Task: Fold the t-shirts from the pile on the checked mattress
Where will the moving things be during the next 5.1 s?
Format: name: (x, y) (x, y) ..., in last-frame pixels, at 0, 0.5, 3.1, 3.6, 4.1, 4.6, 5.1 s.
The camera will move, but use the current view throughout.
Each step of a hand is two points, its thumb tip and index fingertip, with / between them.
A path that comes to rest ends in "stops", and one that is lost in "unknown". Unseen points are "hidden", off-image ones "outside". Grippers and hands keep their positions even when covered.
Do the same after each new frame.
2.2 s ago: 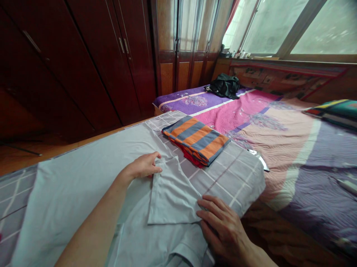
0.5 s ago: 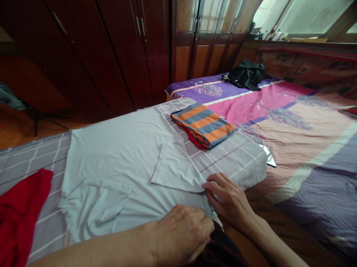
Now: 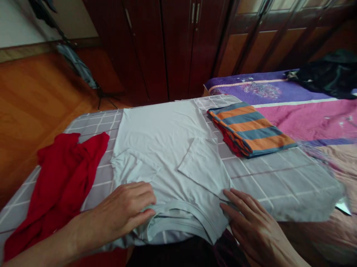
pale blue t-shirt: (165, 159) (170, 163) (164, 138) (165, 140) (162, 138) (166, 148) (162, 147)
left hand: (153, 209)/(150, 214) (144, 231)/(147, 220) (124, 120)/(127, 118) (129, 124)/(125, 121) (120, 161)/(117, 149) unknown
right hand: (235, 220)/(220, 207) (232, 219)/(218, 209) (188, 108)/(191, 111) (196, 118)/(199, 111) (219, 146)/(215, 140) (229, 153)/(223, 151) (169, 130)/(165, 129)

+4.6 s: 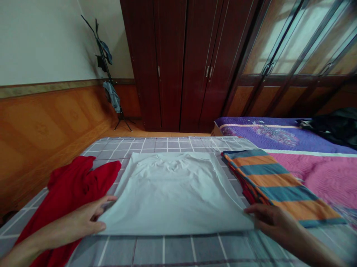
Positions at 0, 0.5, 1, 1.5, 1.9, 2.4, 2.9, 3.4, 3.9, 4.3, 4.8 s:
pale blue t-shirt: (176, 191) (172, 190) (174, 183) (174, 187) (173, 182) (169, 189) (172, 189) (177, 192) stops
right hand: (252, 217)/(244, 212) (182, 171)/(177, 169) (181, 173)/(181, 160) (186, 168)/(192, 155) (178, 179)/(176, 164) (189, 166)/(194, 155) (187, 166)/(191, 155) (187, 165)/(191, 154) (161, 222)/(160, 189) (198, 207)/(196, 183) (205, 205)/(205, 183)

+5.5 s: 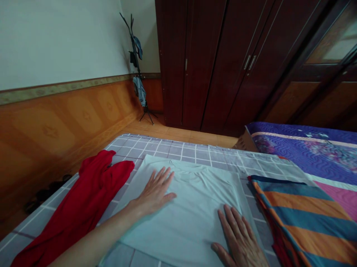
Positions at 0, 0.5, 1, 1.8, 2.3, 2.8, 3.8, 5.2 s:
pale blue t-shirt: (187, 209) (184, 211) (183, 209) (180, 209) (172, 209) (165, 205) (141, 198) (146, 205)
left hand: (172, 195)/(173, 175) (179, 204)/(182, 183) (178, 203)/(181, 183) (136, 208)/(141, 187) (125, 181)/(130, 173) (123, 180)/(130, 176) (113, 204)/(130, 178) (100, 236)/(106, 236)
right hand: (214, 242)/(218, 213) (217, 237)/(223, 209) (220, 195)/(229, 181) outside/(259, 249) unknown

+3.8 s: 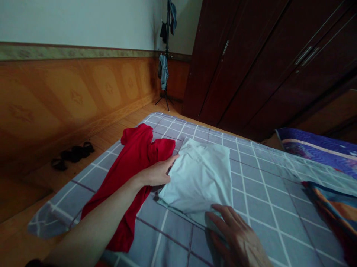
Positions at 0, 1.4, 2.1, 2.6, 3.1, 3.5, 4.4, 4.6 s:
pale blue t-shirt: (200, 179) (207, 188) (224, 219) (235, 226) (226, 235) (229, 225) (227, 226) (222, 229)
left hand: (168, 178)/(181, 157) (162, 206)/(167, 207) outside outside (267, 257)/(270, 225) (253, 219)/(255, 197) (238, 183)/(239, 168) (251, 215)/(249, 191)
right hand: (219, 230)/(206, 218) (250, 251)/(244, 259) outside outside outside outside outside outside/(237, 248)

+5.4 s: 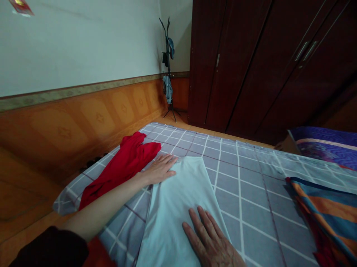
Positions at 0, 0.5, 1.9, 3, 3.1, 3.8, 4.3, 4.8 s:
pale blue t-shirt: (180, 206) (180, 206) (181, 208) (180, 217) (180, 217) (182, 209) (179, 218) (182, 212)
left hand: (176, 174)/(179, 160) (159, 167)/(163, 160) (160, 196)/(164, 177) (188, 203)/(194, 183) (201, 211)/(210, 193) (214, 187)/(215, 169) (206, 212)/(209, 186) (167, 251)/(178, 213)
right hand: (199, 247)/(185, 227) (196, 256)/(184, 228) outside/(185, 228) outside/(184, 231) (194, 261)/(182, 233) outside/(179, 242) (199, 252)/(200, 207) (197, 250)/(203, 206)

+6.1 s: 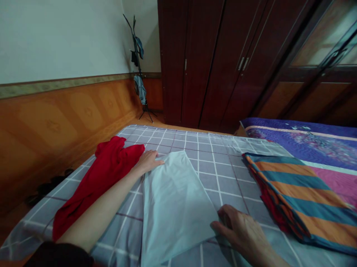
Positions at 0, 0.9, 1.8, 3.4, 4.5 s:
pale blue t-shirt: (174, 204) (190, 202) (311, 205) (298, 207) (298, 203)
left hand: (163, 162)/(159, 158) (181, 159)/(180, 158) (286, 158)/(281, 152) (285, 194)/(285, 182) (266, 177)/(258, 164)
right hand: (217, 221)/(221, 223) (240, 230)/(218, 209) outside (303, 164)/(308, 163) (260, 165)/(269, 159)

